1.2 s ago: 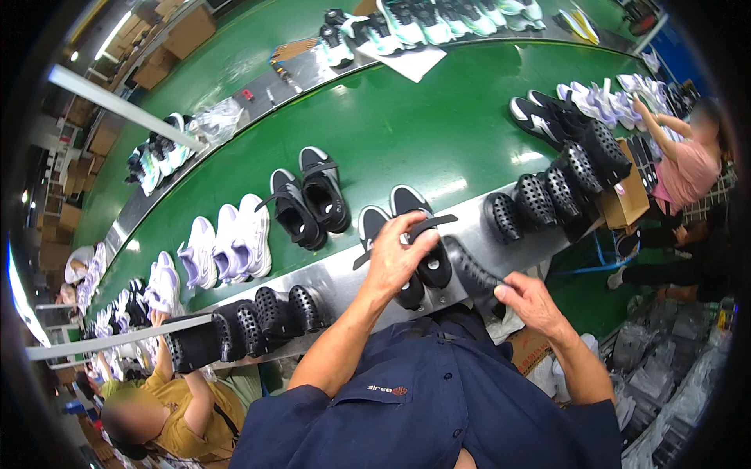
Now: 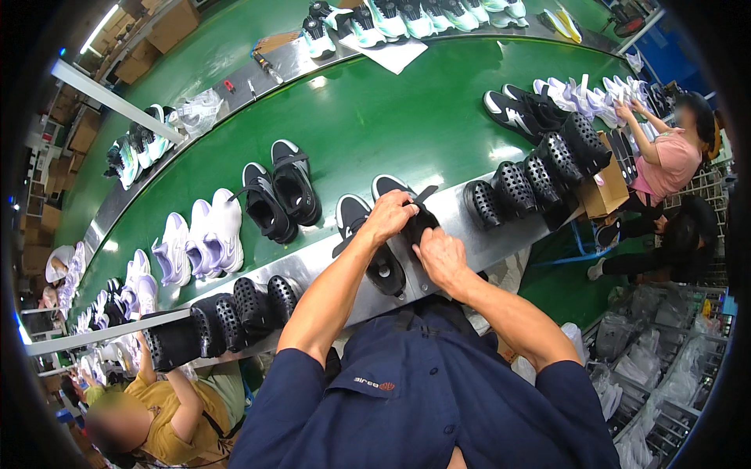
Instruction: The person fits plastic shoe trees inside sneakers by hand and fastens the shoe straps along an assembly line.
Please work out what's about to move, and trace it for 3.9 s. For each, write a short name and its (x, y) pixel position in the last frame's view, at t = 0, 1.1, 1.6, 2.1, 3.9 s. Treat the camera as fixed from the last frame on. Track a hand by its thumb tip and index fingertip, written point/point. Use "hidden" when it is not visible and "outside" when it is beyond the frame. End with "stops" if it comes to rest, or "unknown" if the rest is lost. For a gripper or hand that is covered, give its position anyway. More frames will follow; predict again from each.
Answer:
black and grey strapped sneaker: (368, 244) (368, 244) (367, 241) (336, 258) (361, 232)
black perforated plastic shoe tree: (420, 229) (417, 213) hidden hidden hidden
left hand: (416, 209)/(410, 207) (405, 220)/(391, 203) (376, 264)/(360, 248) (217, 350)/(199, 352) (372, 268)/(371, 244)
right hand: (415, 246)/(430, 239) (424, 219)/(434, 211) (423, 238)/(437, 226) (390, 286)/(402, 277) (404, 304)/(434, 295)

